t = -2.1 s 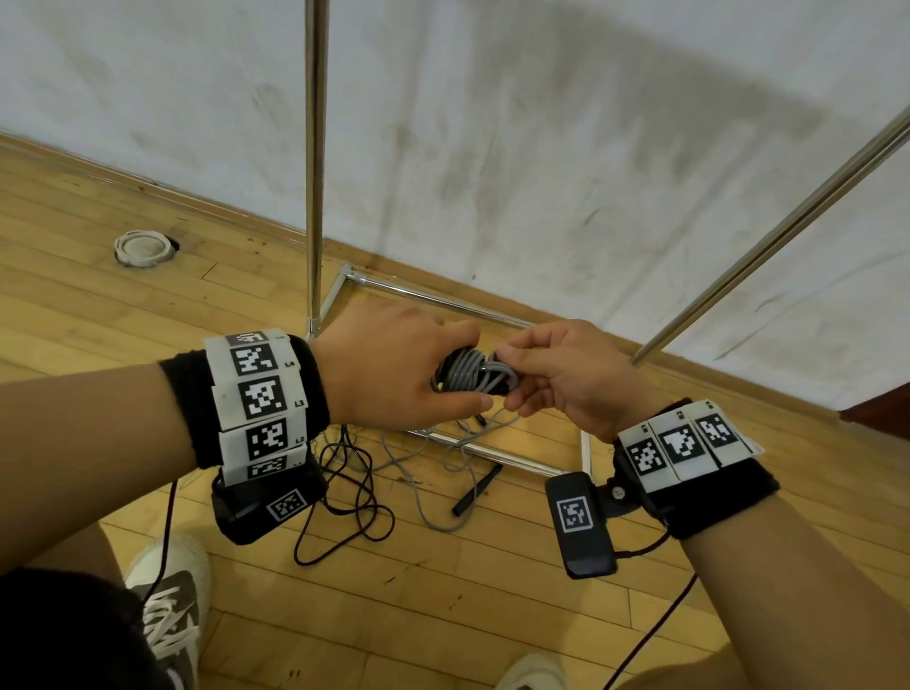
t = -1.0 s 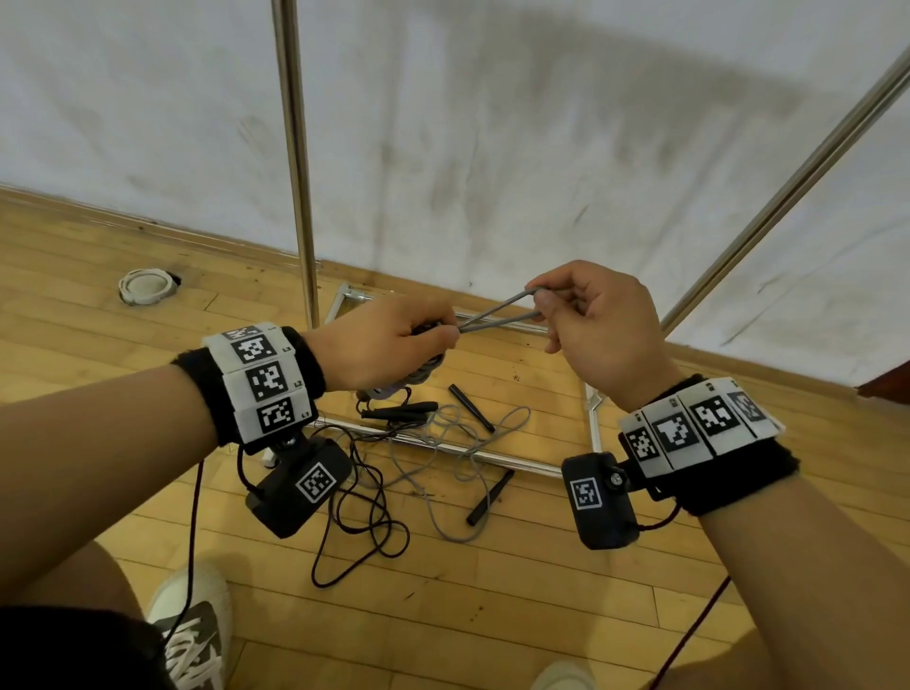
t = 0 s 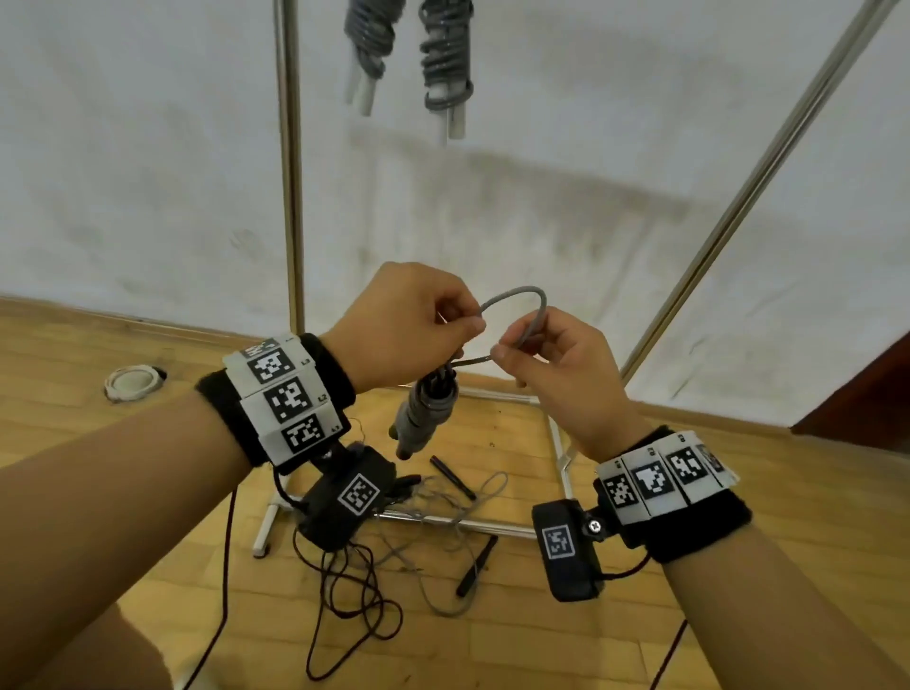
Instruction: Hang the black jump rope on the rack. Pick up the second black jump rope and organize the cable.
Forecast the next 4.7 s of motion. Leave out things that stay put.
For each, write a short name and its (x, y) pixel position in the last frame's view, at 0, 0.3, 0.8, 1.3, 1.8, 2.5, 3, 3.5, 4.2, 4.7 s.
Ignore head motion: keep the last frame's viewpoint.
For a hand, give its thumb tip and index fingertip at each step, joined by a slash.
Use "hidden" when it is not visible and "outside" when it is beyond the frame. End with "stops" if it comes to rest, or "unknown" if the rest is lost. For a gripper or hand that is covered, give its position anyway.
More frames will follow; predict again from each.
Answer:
coiled gray jump rope with black handles: (425, 407) (473, 318) (526, 102) (524, 116) stops
loose gray jump rope with black handles: (458, 529) (458, 529) (458, 529) (458, 529) (458, 529) (458, 529) (462, 472) (472, 462) (519, 479) (533, 470)
left hand: (481, 320)/(480, 323) (487, 170)/(491, 176) outside outside (555, 69)/(553, 58) (428, 530)/(427, 531) (466, 569)/(462, 565) (458, 535)/(452, 535) (483, 462)/(488, 464) (494, 409)/(484, 428)
right hand: (495, 351)/(507, 341) (525, 228)/(538, 197) outside outside (601, 70)/(615, 44) (469, 536)/(472, 535) (471, 563)/(471, 554) (468, 551)/(465, 539) (501, 437)/(506, 430) (529, 420)/(526, 395)

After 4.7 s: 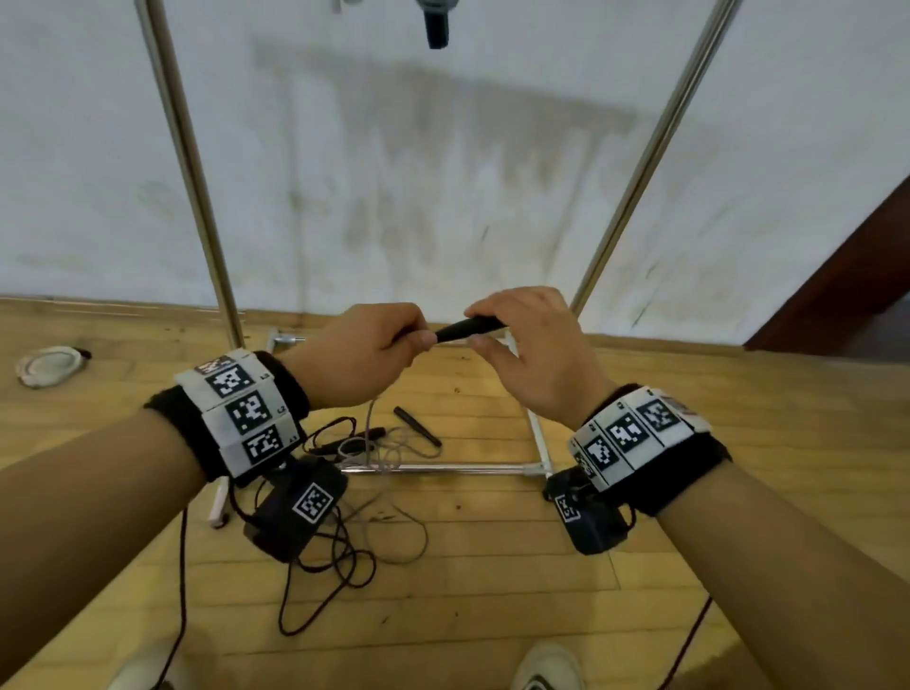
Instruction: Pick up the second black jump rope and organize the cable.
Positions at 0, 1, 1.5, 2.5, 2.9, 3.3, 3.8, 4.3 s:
loose gray jump rope with black handles: (434, 341) (429, 302) (397, 266) (373, 280) (400, 271) (434, 300) (398, 295) (445, 271)
left hand: (430, 327)/(421, 349) (374, 324)/(372, 305) (377, 331)/(378, 355) (380, 314)/(386, 346) (336, 328)/(324, 359) (308, 311)/(311, 336) (384, 316)/(381, 345) (332, 362)/(327, 391)
right hand: (470, 335)/(467, 312) (501, 246)/(490, 260) (535, 214)/(515, 231) (398, 310)/(403, 305) (449, 272)/(459, 286) (476, 322)/(485, 332) (396, 332)/(391, 328) (486, 270)/(485, 294)

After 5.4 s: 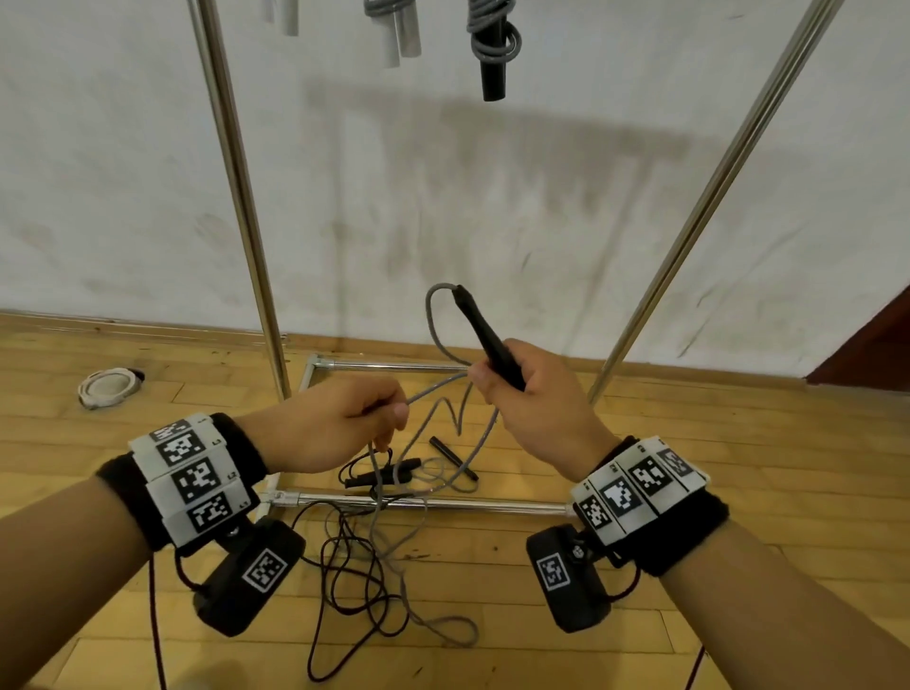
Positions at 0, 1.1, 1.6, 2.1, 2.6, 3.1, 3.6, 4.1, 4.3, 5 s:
loose gray jump rope with black handles: (466, 377) (438, 378) (487, 347) (446, 380) (448, 365) (482, 384) (448, 370) (494, 379) (463, 376) (477, 397)
left hand: (405, 403)/(399, 430) (417, 384)/(403, 406) (345, 405)/(343, 432) (411, 377)/(412, 398) (394, 406)/(390, 427) (374, 405)/(374, 423) (412, 388)/(403, 407) (360, 379)/(360, 404) (402, 392)/(401, 423) (386, 400)/(385, 422)
right hand: (471, 363)/(483, 381) (433, 381)/(455, 399) (523, 322)/(534, 338) (450, 382)/(448, 381) (469, 355)/(476, 371) (513, 356)/(507, 352) (460, 361)/(471, 377) (536, 336)/(530, 330) (484, 358)/(481, 355) (475, 354)/(484, 368)

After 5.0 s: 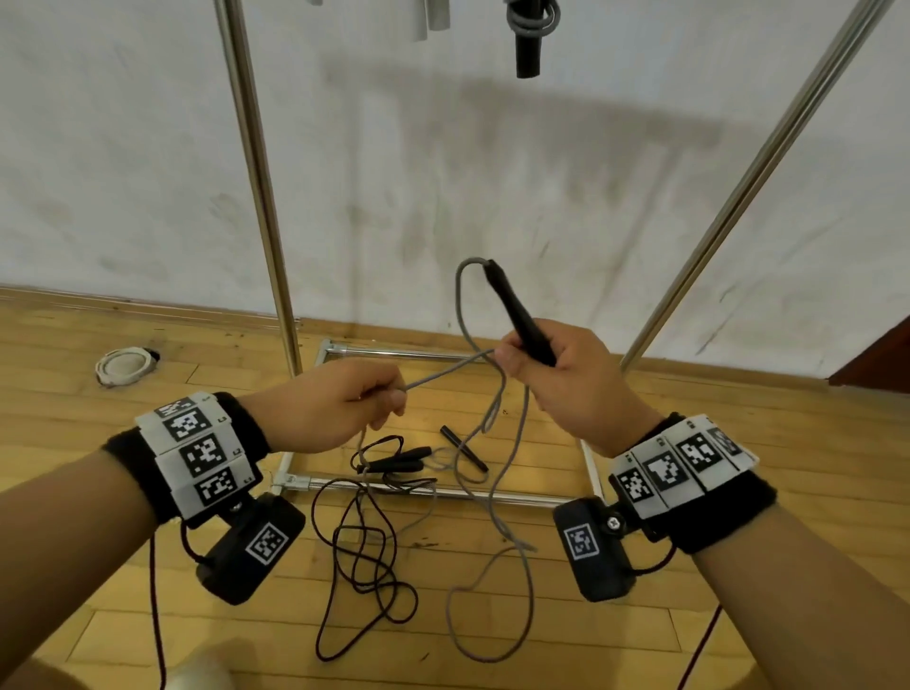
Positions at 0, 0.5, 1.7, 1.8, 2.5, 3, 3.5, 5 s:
loose gray jump rope with black handles: (498, 391) (508, 371) (482, 377) (474, 361) (509, 352) (509, 364) (480, 346) (532, 337)
left hand: (404, 391)/(401, 413) (379, 388)/(375, 413) (422, 348)/(424, 371) (445, 335)/(446, 357) (437, 348)/(437, 369) (405, 323)/(411, 352) (451, 324)/(440, 354) (388, 337)/(386, 359)
right hand: (497, 347)/(505, 361) (541, 337)/(537, 343) (520, 332)/(511, 323) (507, 333)/(497, 320) (543, 296)/(551, 313) (547, 305)/(551, 295) (493, 321)/(494, 337) (581, 269)/(576, 280)

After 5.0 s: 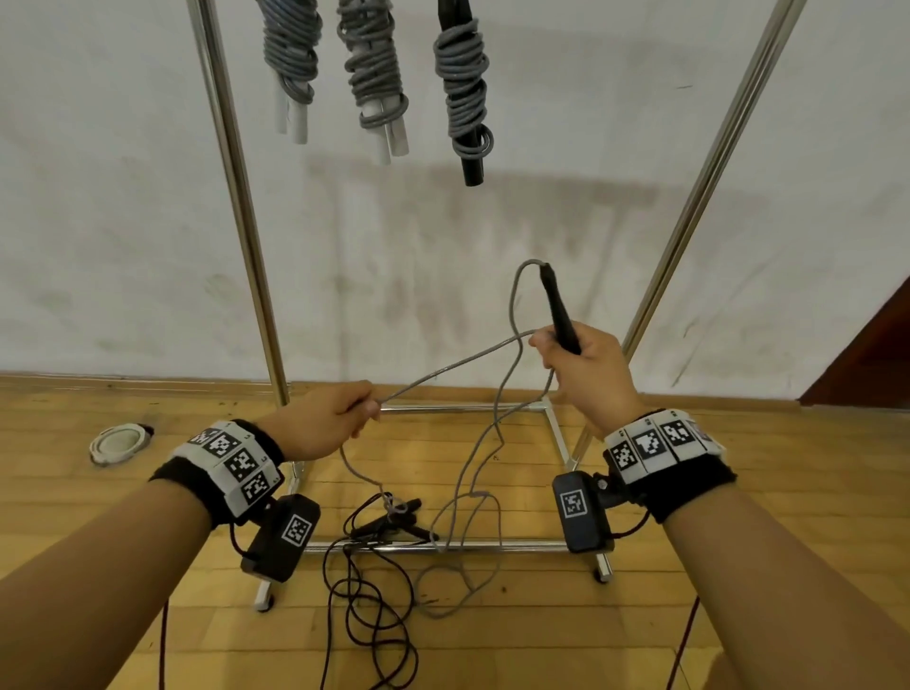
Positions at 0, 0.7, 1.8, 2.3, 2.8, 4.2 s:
loose gray jump rope with black handles: (500, 391) (439, 394) (455, 412) (517, 406) (435, 429) (481, 437)
left hand: (375, 400)/(374, 420) (430, 374)/(427, 393) (429, 389)/(432, 402) (374, 422)/(373, 439) (425, 395)/(427, 410) (399, 422)/(389, 432)
right hand: (536, 330)/(533, 340) (463, 373)/(467, 386) (453, 393)/(455, 405) (517, 365)/(524, 384) (436, 412)/(435, 414) (521, 357)/(520, 356)

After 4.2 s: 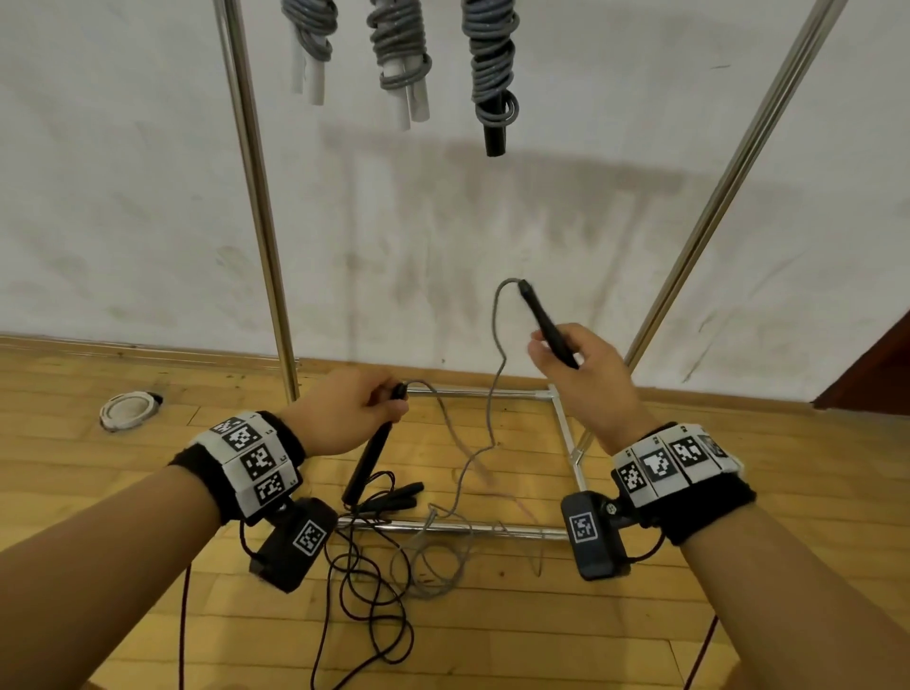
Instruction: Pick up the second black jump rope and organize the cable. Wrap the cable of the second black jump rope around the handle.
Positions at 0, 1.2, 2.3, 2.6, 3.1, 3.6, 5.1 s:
loose gray jump rope with black handles: (489, 420) (428, 457) (464, 370) (423, 330) (414, 336) (456, 362) (445, 373)
left hand: (406, 400)/(395, 409) (446, 394)/(454, 393) (435, 411)/(445, 413) (399, 372)/(398, 384) (395, 372)/(393, 385) (428, 405)/(444, 413) (420, 402)/(410, 425)
right hand: (535, 339)/(533, 339) (421, 444)/(419, 427) (487, 384)/(481, 381) (498, 367)/(486, 383) (466, 400)/(459, 393) (434, 417)/(439, 411) (450, 463)/(443, 476)

